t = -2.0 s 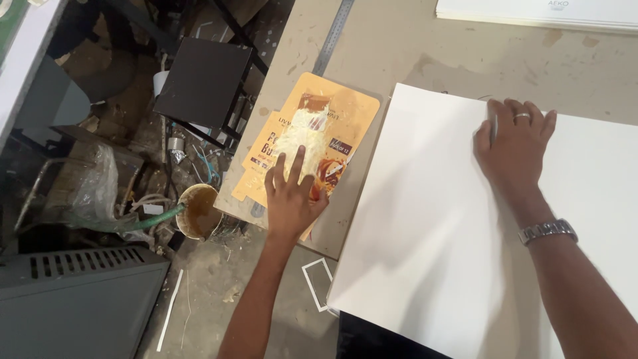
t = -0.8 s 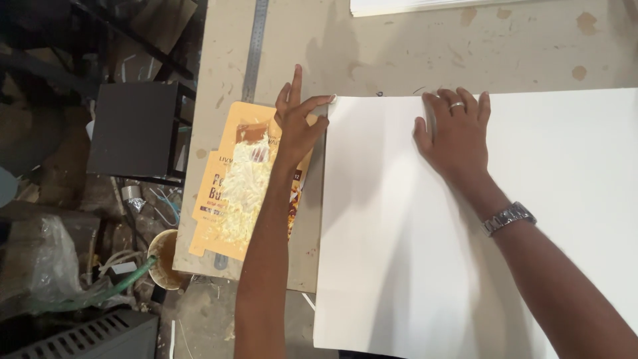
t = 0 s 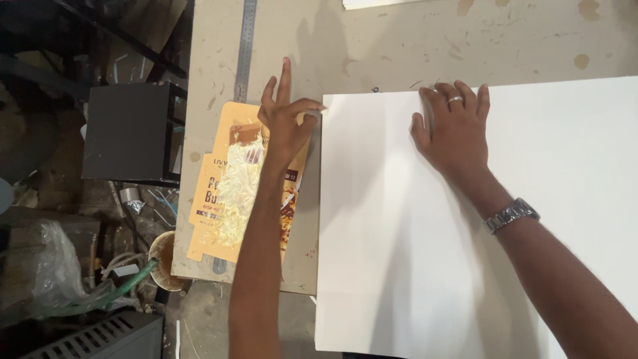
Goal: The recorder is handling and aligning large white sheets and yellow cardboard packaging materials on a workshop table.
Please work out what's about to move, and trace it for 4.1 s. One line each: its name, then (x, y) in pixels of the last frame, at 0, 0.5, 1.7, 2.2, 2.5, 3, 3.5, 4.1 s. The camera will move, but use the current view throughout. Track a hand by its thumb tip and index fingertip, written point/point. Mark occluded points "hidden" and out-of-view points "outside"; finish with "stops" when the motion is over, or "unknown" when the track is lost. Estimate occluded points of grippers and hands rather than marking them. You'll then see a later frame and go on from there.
left hand: (311, 120)/(322, 111) (310, 121)/(325, 108) (314, 274)/(322, 271) (301, 337)/(321, 341) (300, 326)/(319, 323) (307, 333)/(321, 327) (256, 194)/(247, 165) (248, 190)/(247, 181)
right hand: (418, 120)/(427, 90) (417, 122)/(426, 93) (438, 121)/(440, 93) (438, 117)/(450, 125) (435, 117)/(450, 131) (431, 125)/(440, 123) (439, 119)/(439, 96) (436, 120)/(437, 94)

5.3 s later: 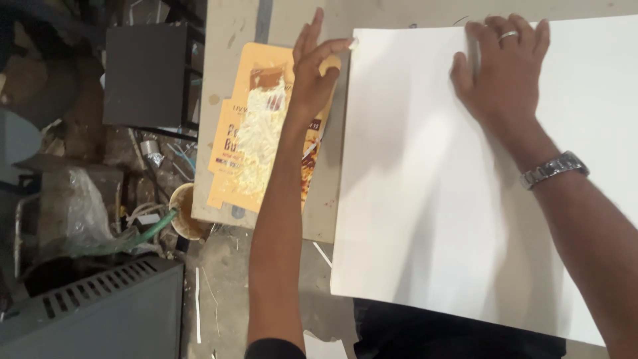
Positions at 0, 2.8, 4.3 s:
left hand: (331, 75)/(350, 46) (313, 205)/(329, 176) (326, 284)/(341, 278)

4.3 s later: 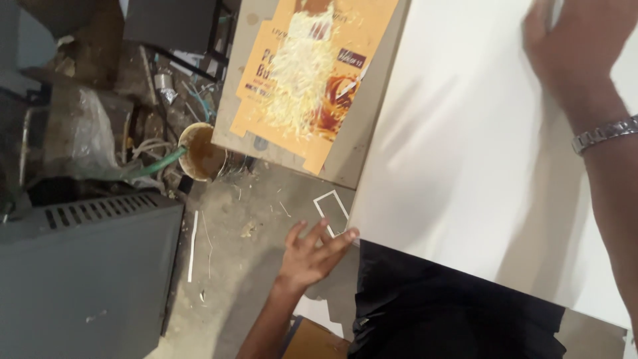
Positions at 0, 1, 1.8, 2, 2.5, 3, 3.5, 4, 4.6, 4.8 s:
large white paper sheet: (508, 135) (540, 156) outside outside outside outside outside outside stops
left hand: (336, 236)/(356, 230) (432, 273)/(460, 221) (402, 210)/(344, 178) (397, 210)/(342, 181) (395, 218)/(349, 193) (392, 218)/(352, 192) (391, 218)/(355, 193) (397, 211)/(361, 185) (320, 108)/(300, 78) (309, 64)/(297, 31)
right hand: (551, 22)/(564, 7) (504, 304)/(523, 246) (586, 17)/outside outside outside outside outside outside (471, 44)/(475, 33) (474, 42)/(477, 33)

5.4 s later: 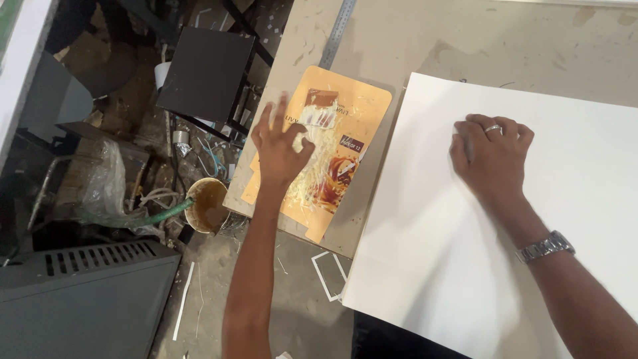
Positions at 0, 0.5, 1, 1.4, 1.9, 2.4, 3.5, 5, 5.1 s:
left hand: (303, 141)/(302, 132) (297, 196)/(296, 181) (305, 227)/(311, 211) (351, 170)/(367, 143) (386, 101)/(410, 85) (380, 101)/(405, 96) (378, 106)/(405, 102) (340, 267)/(359, 278) (342, 281)/(356, 289)
right hand: (458, 140)/(461, 133) (463, 138)/(466, 135) (467, 139)/(473, 129) (460, 144)/(472, 121) (455, 146)/(468, 125) (456, 146)/(468, 125) (455, 147)/(468, 126) (483, 147)/(490, 131) (482, 145)/(491, 137)

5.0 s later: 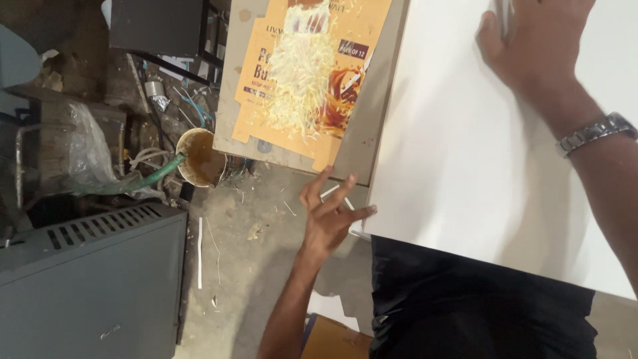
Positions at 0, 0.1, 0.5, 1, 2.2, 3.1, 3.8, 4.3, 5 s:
left hand: (349, 202)/(372, 209) (354, 216)/(371, 222) (347, 216)/(369, 215) (341, 225)/(369, 221) (300, 59)/(299, 42) (331, 163)/(330, 150) (376, 28)/outside outside outside
right hand: (505, 31)/(513, 6) (503, 29)/(515, 16) (497, 24)/(512, 36) unknown

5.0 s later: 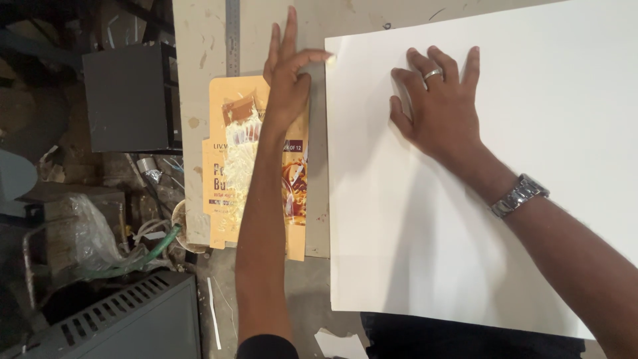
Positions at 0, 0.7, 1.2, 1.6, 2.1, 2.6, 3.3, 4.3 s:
large white paper sheet: (488, 175) (488, 175) (488, 175) (488, 175) (488, 175) (490, 158) (539, 119) outside
left hand: (302, 78)/(330, 60) (317, 214)/(338, 210) (321, 285)/(343, 292) (322, 293)/(345, 300) (393, 308)/(404, 277) (410, 348)/(433, 346) (375, 242)/(312, 227) (354, 263)/(312, 220)
right hand: (395, 102)/(403, 78) (414, 94)/(413, 73) (425, 88)/(433, 80) (427, 89)/(437, 82) (418, 138)/(424, 109) (500, 312)/(475, 258) (407, 174)/(409, 144) (367, 3)/outside

